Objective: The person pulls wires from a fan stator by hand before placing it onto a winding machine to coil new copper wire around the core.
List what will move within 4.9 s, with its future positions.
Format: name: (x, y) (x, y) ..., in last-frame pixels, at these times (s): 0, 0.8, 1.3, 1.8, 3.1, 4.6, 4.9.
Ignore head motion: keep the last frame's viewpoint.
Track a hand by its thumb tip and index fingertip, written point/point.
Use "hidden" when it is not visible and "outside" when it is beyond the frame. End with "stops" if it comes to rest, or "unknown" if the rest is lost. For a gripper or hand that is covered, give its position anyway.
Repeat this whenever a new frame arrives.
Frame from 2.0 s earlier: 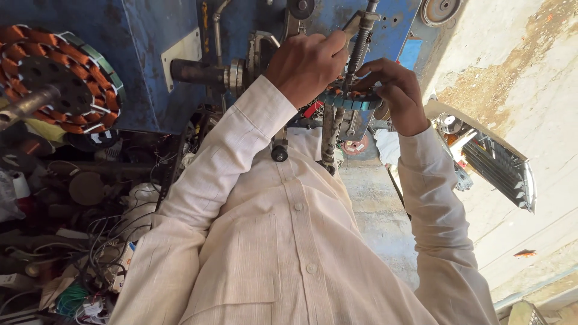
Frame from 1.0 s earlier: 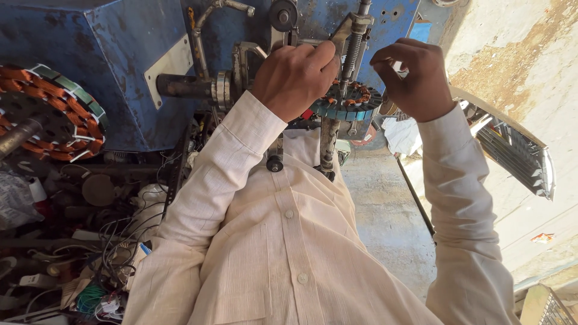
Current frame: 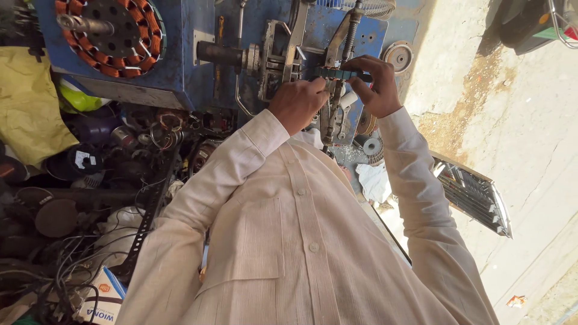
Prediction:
left hand: (327, 107)/(326, 102) (349, 49)/(343, 43) (343, 49)/(339, 43) (330, 30)/(327, 27) (344, 69)/(340, 67) (348, 57)/(341, 47) (335, 36)/(330, 27)
right hand: (354, 82)/(344, 67) (341, 81)/(349, 56) (351, 78)/(352, 50) (348, 75)/(347, 56) (341, 77)/(353, 52) (341, 79)/(357, 43) (340, 78)/(352, 49)

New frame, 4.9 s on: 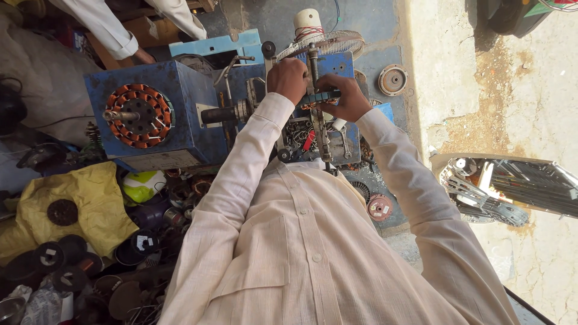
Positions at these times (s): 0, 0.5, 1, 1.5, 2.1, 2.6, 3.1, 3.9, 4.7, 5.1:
teal-rimmed fan stator: (319, 97) (320, 96) (320, 103) (320, 103) (320, 103) (324, 108) (322, 104) (318, 110) (301, 113) (298, 112)
left hand: (310, 78)/(304, 73) (309, 70)/(301, 68) (305, 67)/(296, 62) (302, 73)/(295, 69) (310, 78)/(303, 70) (312, 74)/(304, 76) (307, 69)/(303, 72) (301, 67)/(299, 70) stops
right hand: (319, 106)/(321, 82) (325, 104)/(316, 84) (266, 151)/(255, 141) (263, 140)/(258, 134) (297, 123)/(292, 113) (336, 91)/(332, 95) (350, 92)/(334, 96) (318, 113)/(334, 100) (315, 108)/(305, 106) (312, 108)/(304, 107)

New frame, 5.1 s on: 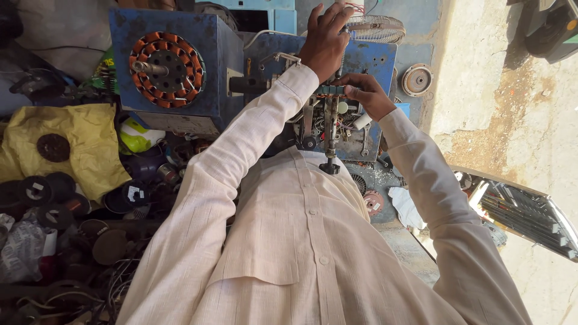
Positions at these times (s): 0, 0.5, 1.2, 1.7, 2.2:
left hand: (342, 41)/(341, 42) (371, 121)/(380, 102) (101, 86)/(111, 72) (151, 120)/(143, 117) (147, 123)/(133, 118)
right hand: (347, 88)/(335, 84) (394, 46)/(382, 40) (355, 54)/(363, 47) (319, 60)/(319, 40) (294, 23)/(295, 21)

